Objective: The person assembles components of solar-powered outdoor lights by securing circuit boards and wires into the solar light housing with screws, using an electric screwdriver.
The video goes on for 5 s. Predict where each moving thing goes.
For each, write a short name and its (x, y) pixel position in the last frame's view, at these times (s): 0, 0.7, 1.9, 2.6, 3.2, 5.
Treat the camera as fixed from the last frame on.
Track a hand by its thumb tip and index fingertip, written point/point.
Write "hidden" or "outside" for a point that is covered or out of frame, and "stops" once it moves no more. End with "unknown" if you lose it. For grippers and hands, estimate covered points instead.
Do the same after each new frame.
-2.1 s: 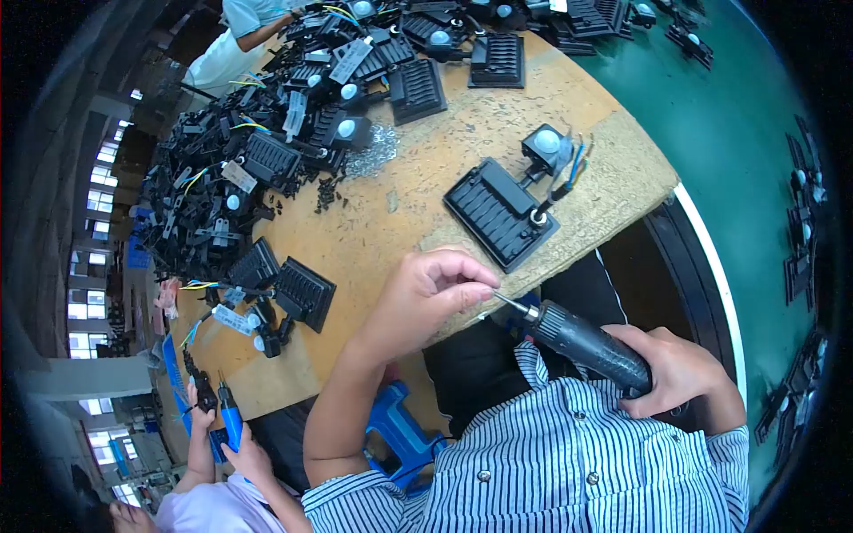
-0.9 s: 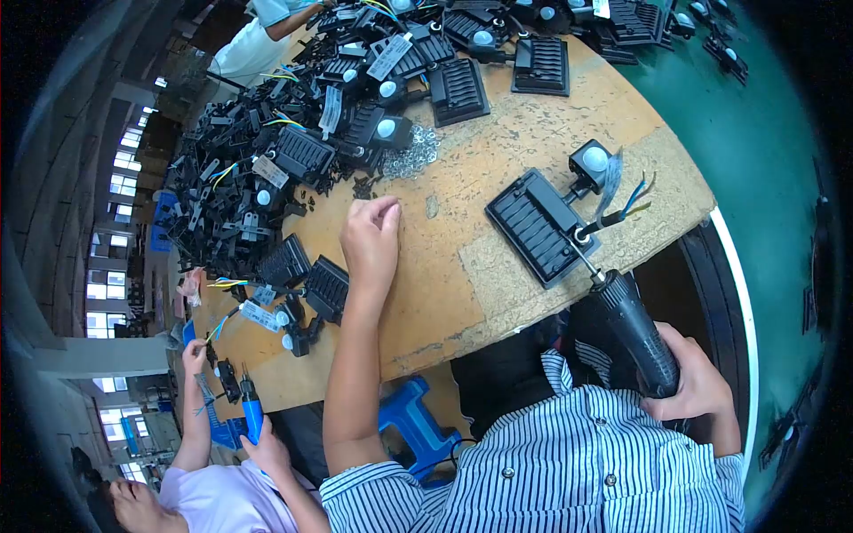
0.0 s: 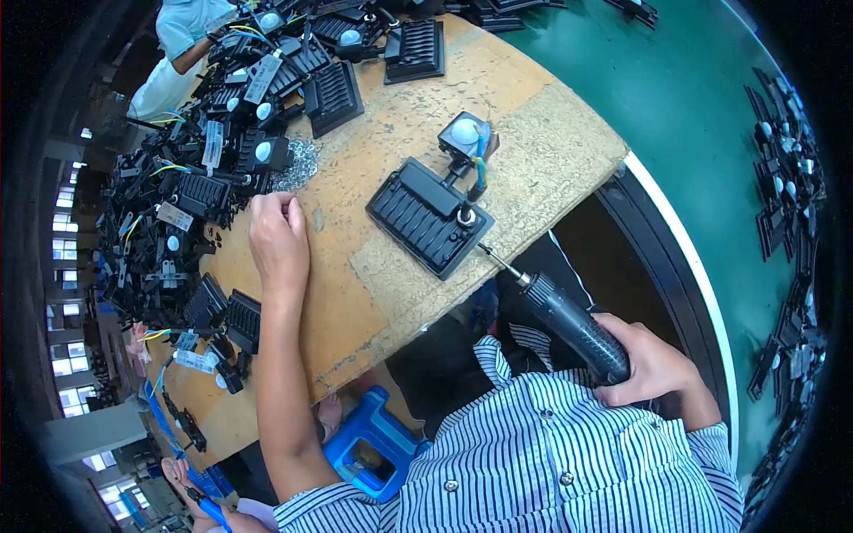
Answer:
black floodlight with motion sensor: (432, 215) (432, 215) (432, 215) (432, 215) (444, 222) (424, 198)
left hand: (293, 201)/(288, 198) (417, 210)/(410, 198) (374, 198)/(374, 183) (380, 185)/(388, 164) (424, 194)/(432, 172) (282, 368)/(278, 354)
right hand: (599, 399)/(577, 327) (587, 391)/(568, 315) (587, 399)/(572, 321) (590, 392)/(578, 313) (598, 390)/(574, 312) (703, 191)/(678, 178)

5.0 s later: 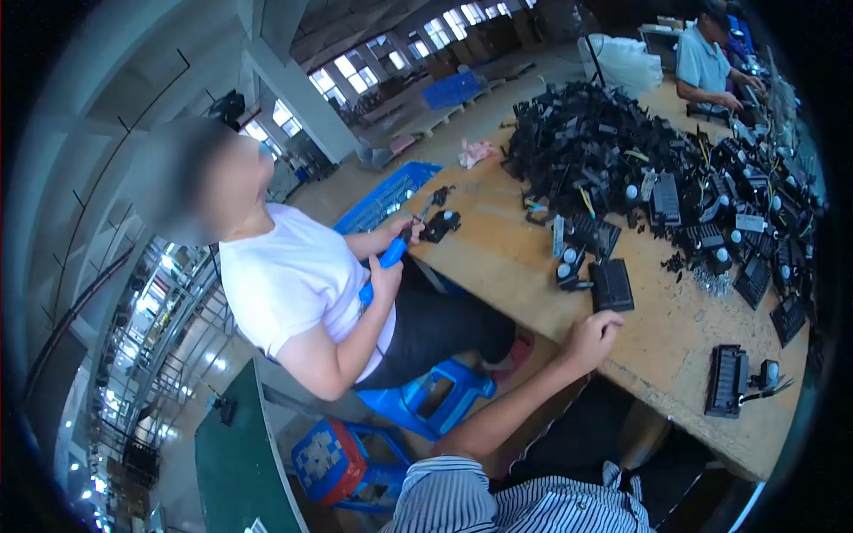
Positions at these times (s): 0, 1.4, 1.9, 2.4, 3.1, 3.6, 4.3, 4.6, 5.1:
black electric screwdriver: hidden hidden hidden hidden hidden hidden (711, 510) (704, 504) (690, 498)
black floodlight with motion sensor: (729, 380) (729, 380) (729, 380) (729, 380) (734, 373) (700, 358) (735, 382) stops

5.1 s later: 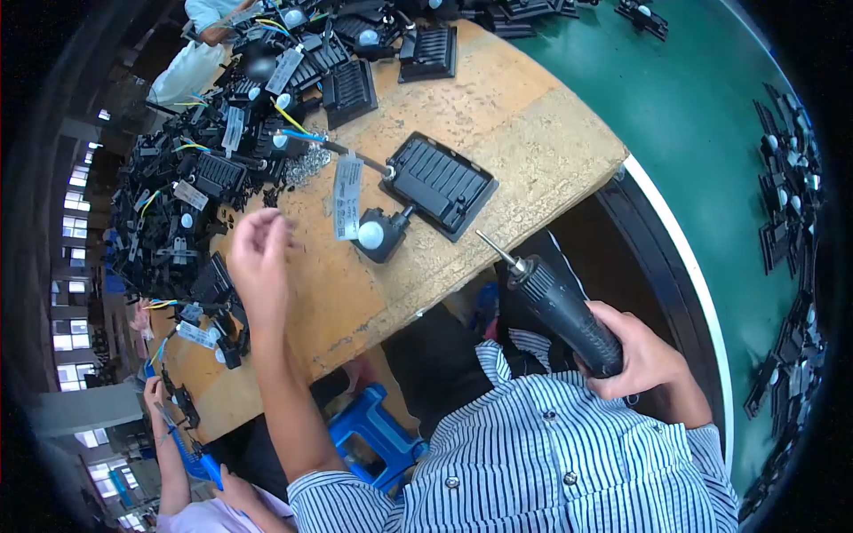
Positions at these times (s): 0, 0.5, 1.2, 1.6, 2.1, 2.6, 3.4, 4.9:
black electric screwdriver: (562, 312) (527, 336) (545, 356) (550, 358) (542, 347) (575, 319) (609, 316) (584, 311)
small black screw: hidden hidden (431, 312) (448, 326) (450, 299) (510, 222) hidden (511, 225)
left hand: (288, 221)/(289, 216) (406, 281)/(414, 268) (428, 321)/(439, 309) (446, 333)/(457, 323) (454, 341)/(475, 314) (458, 367)/(462, 362) (462, 361)/(465, 357) (309, 179)/(311, 182)
right hand: (591, 387)/(563, 309) (575, 403)/(541, 326) (589, 419)/(557, 344) (589, 415)/(559, 343) (576, 410)/(545, 342) (584, 398)/(567, 330) (582, 386)/(594, 286) (601, 385)/(580, 314)

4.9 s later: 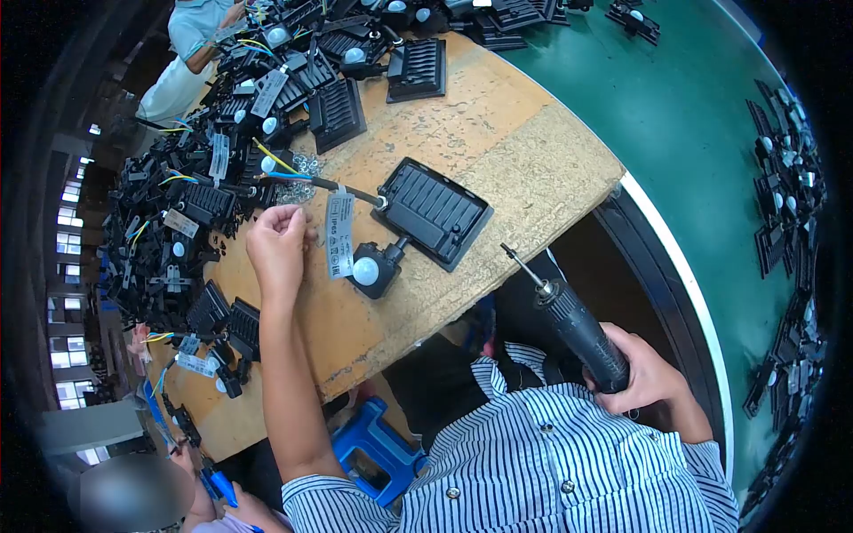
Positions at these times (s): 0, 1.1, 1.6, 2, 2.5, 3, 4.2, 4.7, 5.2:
black electric screwdriver: (581, 333) (581, 332) (560, 324) (552, 321) (546, 318) (548, 314) (559, 313) (565, 311) (570, 314)
small black screw: (507, 249) (511, 247) (478, 245) (463, 246) (463, 243) (463, 244) (471, 243) (477, 240) (483, 247)
left hand: (300, 208)/(301, 210) (297, 210)/(292, 208) (422, 248)/(421, 243) (445, 232)/(438, 229) (445, 232)/(438, 230) (450, 239)/(444, 239) (432, 252)/(437, 215) stops
right hand: (599, 404)/(578, 335) (596, 405)/(577, 334) (586, 398)/(565, 326) (580, 392)/(556, 321) (572, 389)/(547, 318) (579, 383)/(541, 324) (586, 378)/(569, 300) (591, 381)/(573, 300) (596, 382)/(578, 300)

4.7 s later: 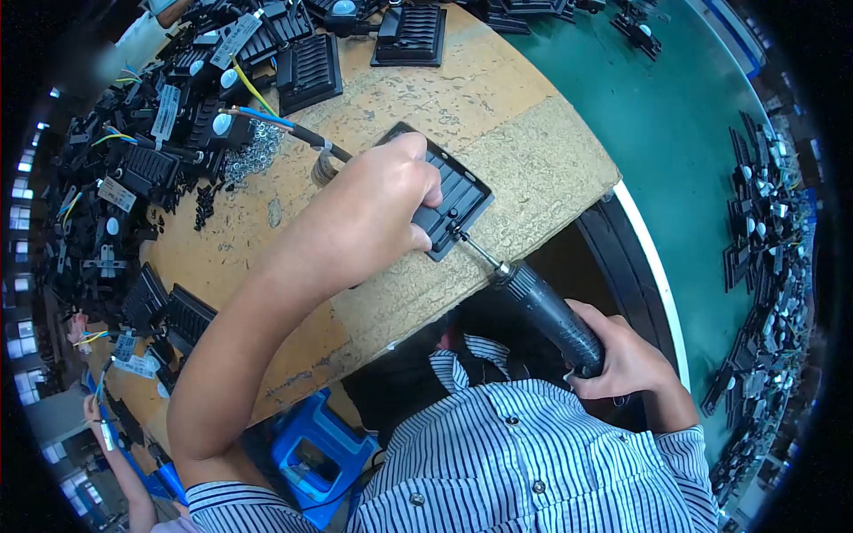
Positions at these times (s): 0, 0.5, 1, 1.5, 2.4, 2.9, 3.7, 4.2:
black electric screwdriver: (549, 313) (555, 317) (559, 316) (568, 320) (716, 288) (704, 286) (723, 259) (709, 290)
black floodlight with motion sensor: (431, 191) (433, 193) (430, 191) (419, 188) (577, 204) (641, 63) hidden hidden
left hand: (422, 240)/(424, 200) (422, 238)/(424, 201) (422, 236)/(423, 198) (422, 239)/(425, 197) (594, 224)/(601, 196) (656, 91)/(660, 67) (632, 3)/(643, 2) (461, 94)/(458, 86)
right hand: (574, 385)/(558, 303) (580, 387)/(563, 303) (590, 401)/(555, 334) (605, 394)/(553, 340) (710, 324)/(706, 282) (702, 328)/(696, 286) (738, 283)/(709, 266) (715, 303)/(698, 271)

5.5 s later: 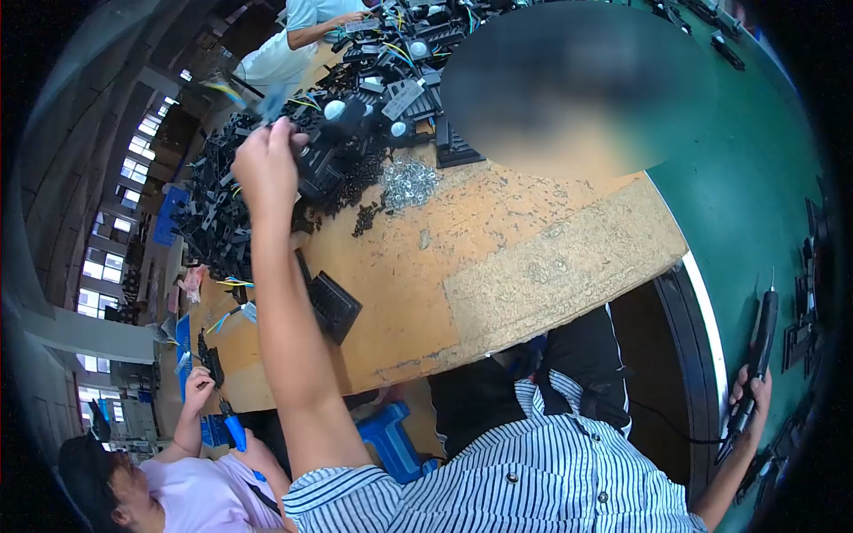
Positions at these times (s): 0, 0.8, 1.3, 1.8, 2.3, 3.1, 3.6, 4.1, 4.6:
black electric screwdriver: (757, 360) (756, 365) (719, 316) (719, 327) (716, 332) (702, 342) (685, 340) (689, 346) (693, 352)
black floodlight with motion sensor: (317, 163) (528, 210) (537, 231) stops
black U-shaped metal bracket: hidden hidden hidden hidden (425, 223) (497, 237) (488, 240) (493, 248) (520, 255)
left hand: (291, 121)/(298, 134) (561, 241)/(540, 223) (220, 251)/(217, 245) (233, 248)/(228, 247) (359, 215)/(348, 223) (533, 298)/(530, 281) (459, 256)/(450, 221) (466, 236)/(470, 230) (498, 231)/(506, 230)
right hand: (756, 375)/(756, 347) (744, 383)/(758, 338) (700, 355)/(719, 285) (698, 372)/(717, 299) (692, 391)/(706, 311) (684, 396)/(690, 325) (665, 398)/(673, 326) (667, 406)/(676, 331) (675, 411)/(679, 338)

